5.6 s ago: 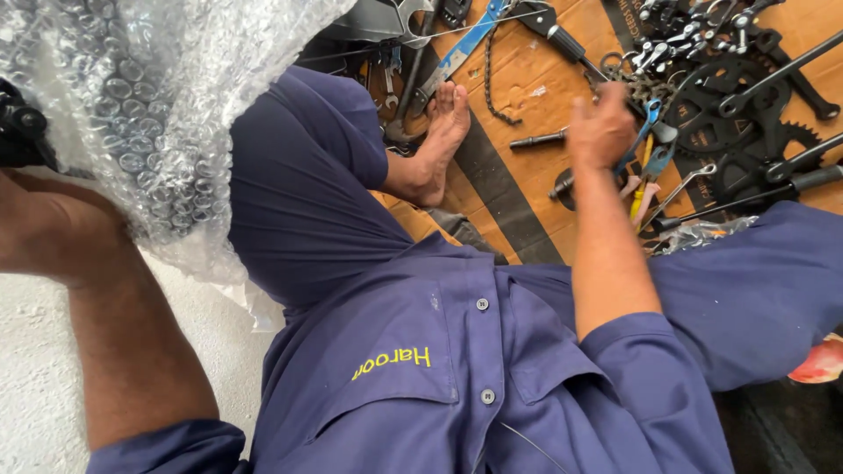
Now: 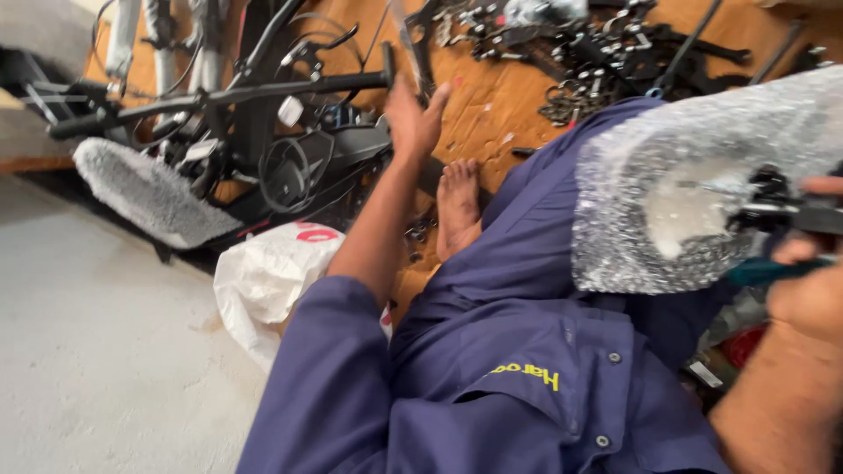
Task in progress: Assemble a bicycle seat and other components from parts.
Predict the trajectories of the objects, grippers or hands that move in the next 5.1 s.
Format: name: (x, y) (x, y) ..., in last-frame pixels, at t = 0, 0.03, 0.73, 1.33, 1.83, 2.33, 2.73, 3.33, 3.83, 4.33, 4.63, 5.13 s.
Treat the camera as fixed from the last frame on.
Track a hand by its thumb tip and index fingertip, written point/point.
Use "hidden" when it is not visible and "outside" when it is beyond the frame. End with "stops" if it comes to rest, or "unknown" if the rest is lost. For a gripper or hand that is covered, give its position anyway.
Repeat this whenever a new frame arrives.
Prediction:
bubble-wrapped bicycle saddle with black seat post: hidden hidden (620, 144) (553, 93) (497, 73) (492, 92) (519, 76) (540, 94) (613, 175) (595, 182) (591, 191) (584, 173)
long teal-handled screwdriver: hidden hidden hidden (558, 187) (548, 186) (557, 219) stops
left hand: (444, 87)/(403, 74) (449, 88)/(411, 71) (623, 129)/(576, 53) (481, 136)/(428, 109) (433, 153)/(368, 99) (427, 176)/(402, 120) (452, 162)/(429, 103) (465, 148)/(439, 99) (613, 185)/(581, 126) (575, 188)/(577, 136) (591, 192)/(584, 140) (592, 178)/(591, 130)

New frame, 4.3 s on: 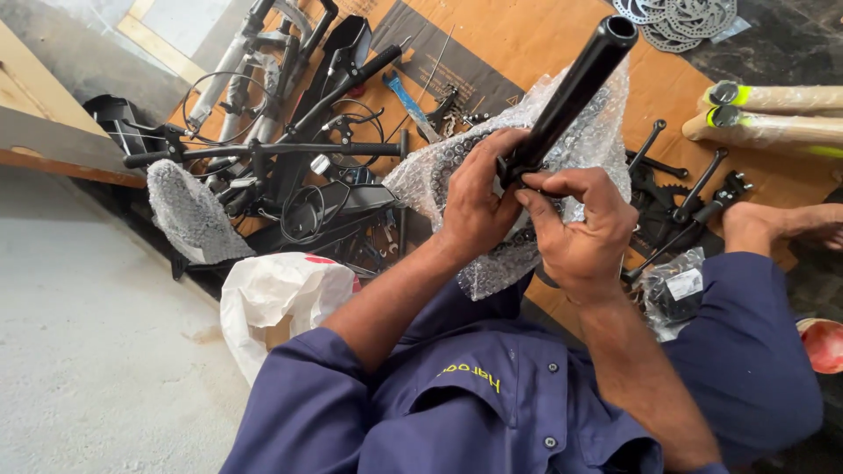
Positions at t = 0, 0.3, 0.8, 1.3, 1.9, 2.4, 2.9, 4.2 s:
bubble-wrapped bicycle saddle with black seat post: (533, 171) (528, 173) (526, 163) (521, 168) (524, 155) (519, 151) (530, 164) (531, 161)
long teal-handled screwdriver: (535, 263) (535, 263) (535, 263) (535, 263) (515, 289) (564, 270) (625, 293) (626, 303)
left hand: (523, 180)/(519, 133) (531, 179)/(521, 133) (534, 172)/(527, 130) (534, 141)/(510, 113) (497, 138)/(462, 105) (520, 154)/(494, 118) (550, 164)/(526, 126) (540, 156)/(532, 119)
right hand: (523, 188)/(551, 181) (519, 184)/(551, 174) (522, 176)/(538, 169) (655, 195)/(665, 192) (519, 319)/(516, 312) (562, 298)/(569, 276) (653, 364)/(668, 328) (663, 366)/(678, 342)

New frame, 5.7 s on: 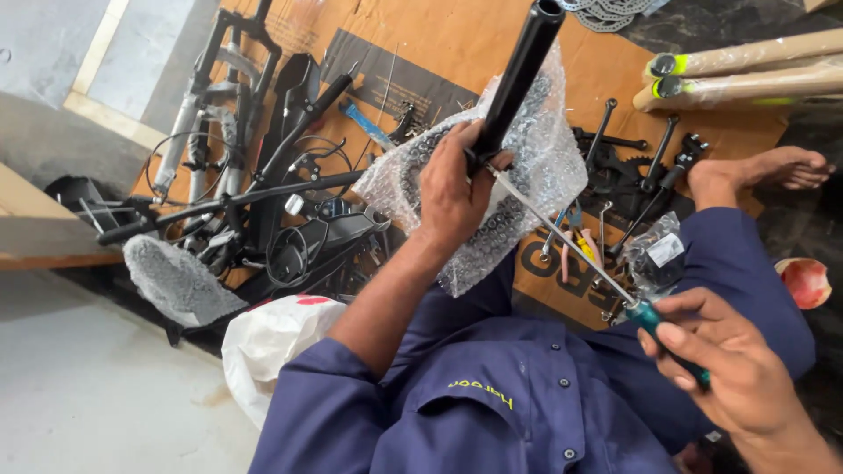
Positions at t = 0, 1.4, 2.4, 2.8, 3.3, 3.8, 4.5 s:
bubble-wrapped bicycle saddle with black seat post: (487, 165) (492, 168) (489, 167) (490, 166) (494, 169) (492, 173) (513, 147)
long teal-handled screwdriver: (609, 279) (621, 284) (612, 277) (610, 275) (613, 284) (616, 284) (602, 256)
left hand: (501, 157)/(476, 126) (510, 162)/(485, 130) (507, 160)/(483, 128) (510, 163)/(487, 132) (508, 167)/(490, 134) (498, 169)/(492, 133) (515, 148)/(492, 118)

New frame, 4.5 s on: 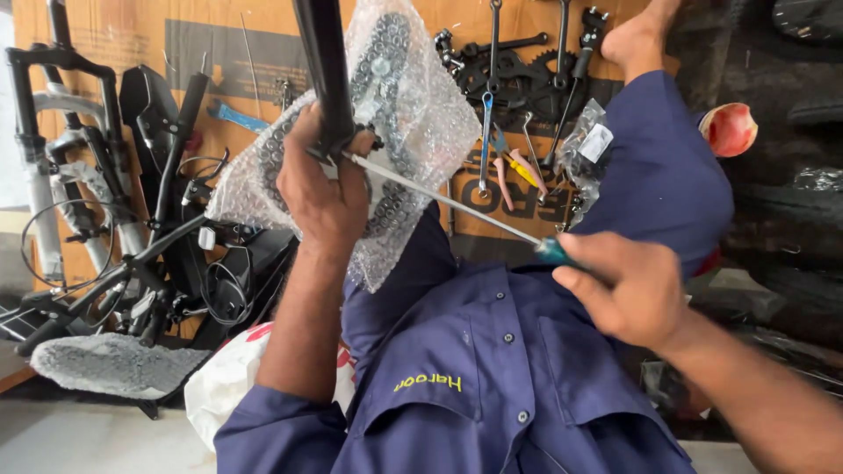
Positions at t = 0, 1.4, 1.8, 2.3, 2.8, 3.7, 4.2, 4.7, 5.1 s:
bubble-wrapped bicycle saddle with black seat post: (362, 138) (353, 165) (335, 204) (407, 174) (388, 174) (372, 162) (370, 160) (369, 171) (339, 169)
long teal-handled screwdriver: (494, 221) (564, 244) (498, 204) hidden hidden hidden hidden hidden hidden
red rear reflector with black back: hidden hidden hidden hidden hidden (358, 175) (377, 166) (390, 185) (463, 145)
left hand: (367, 137)/(322, 115) (361, 148)/(310, 129) (366, 185)/(319, 164) (363, 237)/(307, 192) (317, 210)/(314, 196) (360, 191)/(342, 154) (381, 191)/(362, 152) (383, 154)/(393, 120) (355, 115)/(339, 81)
right hand: (568, 273)/(573, 244) (611, 280)/(602, 246) (507, 206)/(513, 191) (456, 162)/(458, 158) (427, 185)/(433, 145) (415, 159)/(401, 97) (390, 193)/(382, 154) (416, 184)/(397, 155) (475, 136)/(478, 125)

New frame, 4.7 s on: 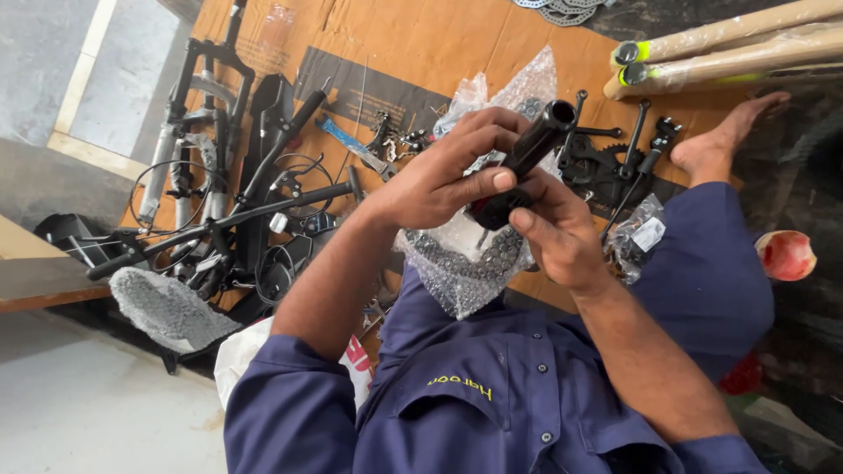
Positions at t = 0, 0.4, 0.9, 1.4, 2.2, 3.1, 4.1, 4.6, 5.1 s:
bubble-wrapped bicycle saddle with black seat post: (487, 191) (464, 182) (465, 182) (465, 184) (468, 186) (474, 171) (167, 274) (202, 299) (185, 316)
red rear reflector with black back: (498, 208) (575, 191) (547, 169) (523, 180) (506, 198) hidden (149, 250) (183, 297) (175, 317)
left hand: (512, 178)/(523, 154) (497, 141)/(487, 111) (488, 197)/(491, 105) (497, 166)/(504, 118) (500, 148)/(523, 120) (502, 184)/(497, 148) (96, 234)/(87, 228) (146, 266)/(125, 271) (140, 298)/(99, 309)
right hand: (523, 213)/(511, 184) (590, 185)/(594, 176) (537, 184)/(553, 155) (509, 212)/(528, 176) (519, 205)/(507, 186) (482, 220)/(507, 185) (679, 325)/(690, 315) unknown

